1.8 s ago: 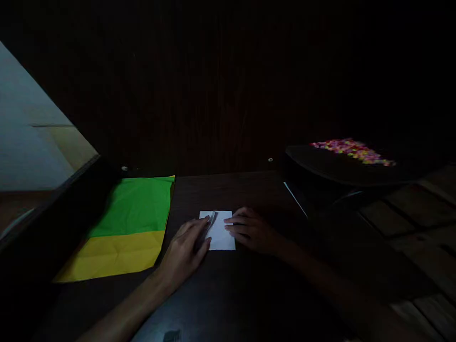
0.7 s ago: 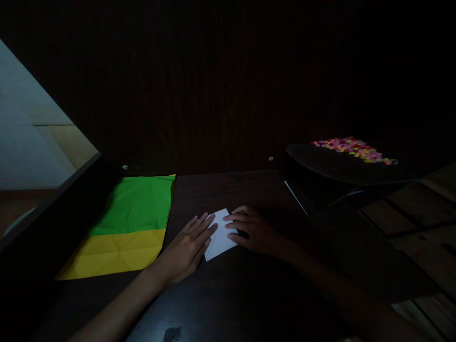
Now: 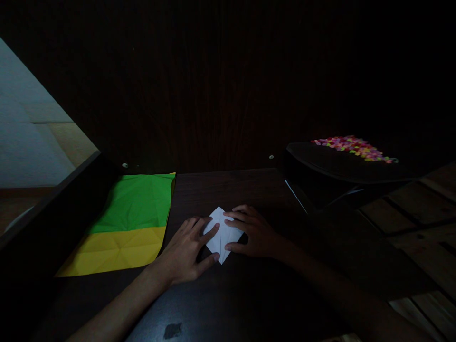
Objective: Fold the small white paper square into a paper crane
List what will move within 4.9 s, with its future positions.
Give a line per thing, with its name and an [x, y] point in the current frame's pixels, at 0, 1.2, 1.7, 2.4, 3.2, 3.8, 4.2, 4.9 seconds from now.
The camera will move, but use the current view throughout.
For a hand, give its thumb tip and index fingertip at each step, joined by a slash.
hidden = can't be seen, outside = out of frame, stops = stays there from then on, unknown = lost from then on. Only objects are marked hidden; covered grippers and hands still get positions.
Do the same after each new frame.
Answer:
right hand: [227, 249]/[224, 224] [223, 254]/[221, 225] [224, 254]/[221, 224] [221, 248]/[220, 222] [222, 233]/[221, 225] [232, 222]/[227, 218] [235, 225]/[228, 220] [231, 227]/[227, 227]

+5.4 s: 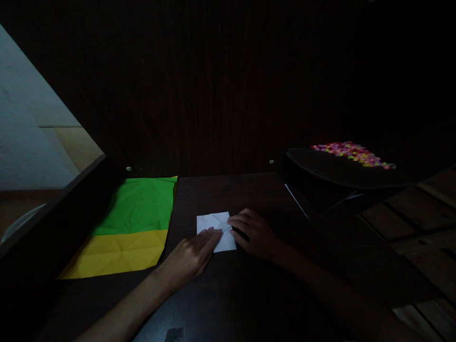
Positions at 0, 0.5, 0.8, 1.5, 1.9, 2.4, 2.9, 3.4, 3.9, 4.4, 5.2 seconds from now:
small white folded paper: [217, 233] [222, 235] [222, 240] [221, 242] [221, 241] [221, 242] [222, 242] [222, 246] [222, 248] [224, 248] [227, 241]
left hand: [210, 248]/[227, 232] [213, 248]/[225, 231] [216, 247]/[226, 239] [213, 245]/[217, 231] [213, 245]/[218, 228] [211, 244]/[217, 231] [213, 243]/[220, 236] [217, 243]/[221, 245] [218, 243]/[219, 249] [219, 248]/[225, 250] [213, 244]/[214, 250]
right hand: [232, 231]/[225, 224] [235, 231]/[227, 231] [232, 238]/[227, 238] [230, 242]/[225, 241] [229, 242]/[224, 239] [229, 240]/[223, 235] [230, 241]/[222, 226] [223, 245]/[224, 243] [224, 243]/[224, 245] [225, 246]/[223, 250] [232, 236]/[231, 236]

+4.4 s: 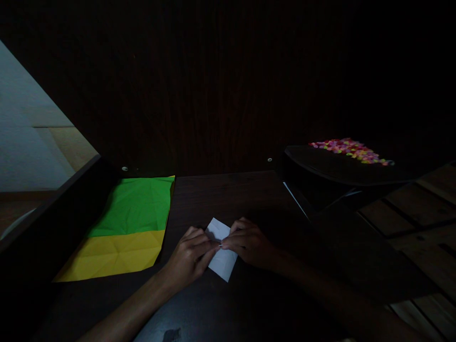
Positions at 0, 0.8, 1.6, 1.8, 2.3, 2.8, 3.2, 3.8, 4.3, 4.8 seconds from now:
small white folded paper: [222, 248] [225, 240] [218, 244] [215, 248] [213, 248] [213, 249] [211, 250] [211, 254] [214, 253] [211, 258]
left hand: [217, 248]/[223, 249] [211, 244]/[212, 250] [213, 244]/[212, 246] [214, 246]/[212, 252] [213, 242]/[209, 253] [215, 246]/[218, 246] [216, 248]/[221, 246] [217, 252]/[219, 258] [214, 244]/[217, 246] [214, 240]/[206, 221]
right hand: [223, 245]/[221, 249] [230, 235]/[229, 236] [226, 240]/[227, 239] [222, 243]/[225, 246] [227, 239]/[232, 242] [225, 242]/[233, 246] [226, 244]/[230, 249] [224, 248]/[227, 251] [229, 241]/[225, 240] [226, 246]/[221, 220]

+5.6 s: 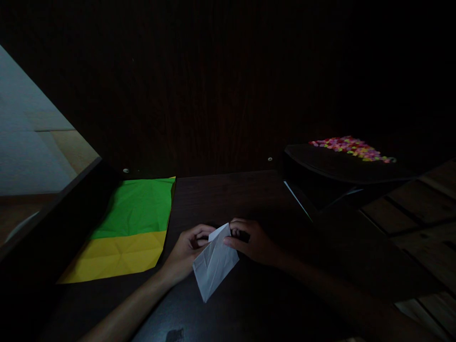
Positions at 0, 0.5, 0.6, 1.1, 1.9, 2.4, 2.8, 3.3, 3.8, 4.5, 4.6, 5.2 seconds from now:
small white folded paper: [215, 260] [225, 265] [224, 266] [220, 265] [222, 255] [222, 247] [223, 248] [224, 248] [219, 234] [219, 233] [219, 233] [221, 236]
left hand: [221, 250]/[219, 237] [221, 243]/[214, 250] [219, 241]/[211, 251] [212, 230]/[219, 237] [218, 241]/[216, 225] [215, 239]/[211, 219] [214, 242]/[223, 238] [224, 263]/[229, 242] [216, 247]/[220, 230] [216, 251]/[225, 229] [217, 253]/[225, 228] [218, 260]/[229, 233]
right hand: [224, 240]/[229, 242] [225, 240]/[223, 238] [224, 242]/[222, 235] [225, 241]/[230, 239] [229, 240]/[228, 221] [230, 231]/[230, 223] [230, 234]/[229, 234] [231, 233]/[229, 235] [244, 233]/[227, 224] [240, 231]/[226, 224] stops

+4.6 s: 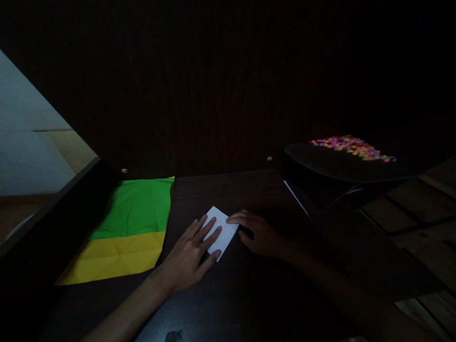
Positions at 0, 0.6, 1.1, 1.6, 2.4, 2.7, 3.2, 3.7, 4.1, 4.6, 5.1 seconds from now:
small white folded paper: [218, 233] [220, 237] [223, 241] [225, 243] [219, 231] stops
left hand: [216, 253]/[224, 228] [218, 260]/[228, 233] [221, 264]/[229, 234] [222, 266]/[230, 241] [215, 249]/[220, 235] [211, 241]/[212, 246] [211, 238]/[216, 238] [209, 239]/[217, 239] [199, 245]/[221, 237] [211, 256]/[228, 248] [212, 262]/[231, 253]
right hand: [241, 232]/[225, 225] [238, 233]/[228, 223] [235, 238]/[226, 221] [232, 238]/[226, 226] [231, 233]/[230, 233] [231, 234]/[234, 239] [231, 231]/[229, 231] [230, 233]/[225, 233] [230, 236]/[225, 230] [237, 222]/[231, 222] [237, 221]/[232, 223]

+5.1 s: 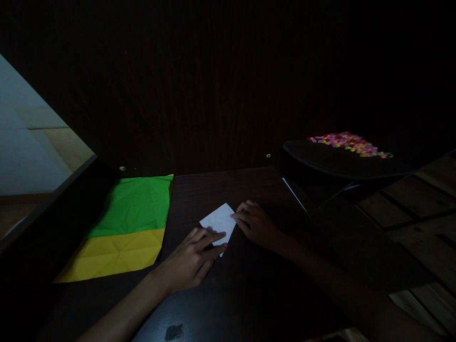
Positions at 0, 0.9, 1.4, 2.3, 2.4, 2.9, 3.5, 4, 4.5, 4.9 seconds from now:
left hand: [211, 258]/[230, 249] [217, 270]/[227, 261] [209, 237]/[210, 240] [206, 233]/[213, 220] [206, 233]/[214, 221] [206, 239]/[219, 233] [209, 242]/[222, 228] [214, 248]/[223, 229] [216, 251]/[224, 232] [217, 253]/[225, 231]
right hand: [236, 218]/[230, 220] [233, 224]/[227, 224] [229, 236]/[223, 235] [231, 237]/[226, 239] [231, 237]/[226, 239] [231, 236]/[224, 238] [233, 233]/[226, 239] [228, 239]/[223, 236] [225, 242]/[219, 232] [225, 245]/[219, 232]

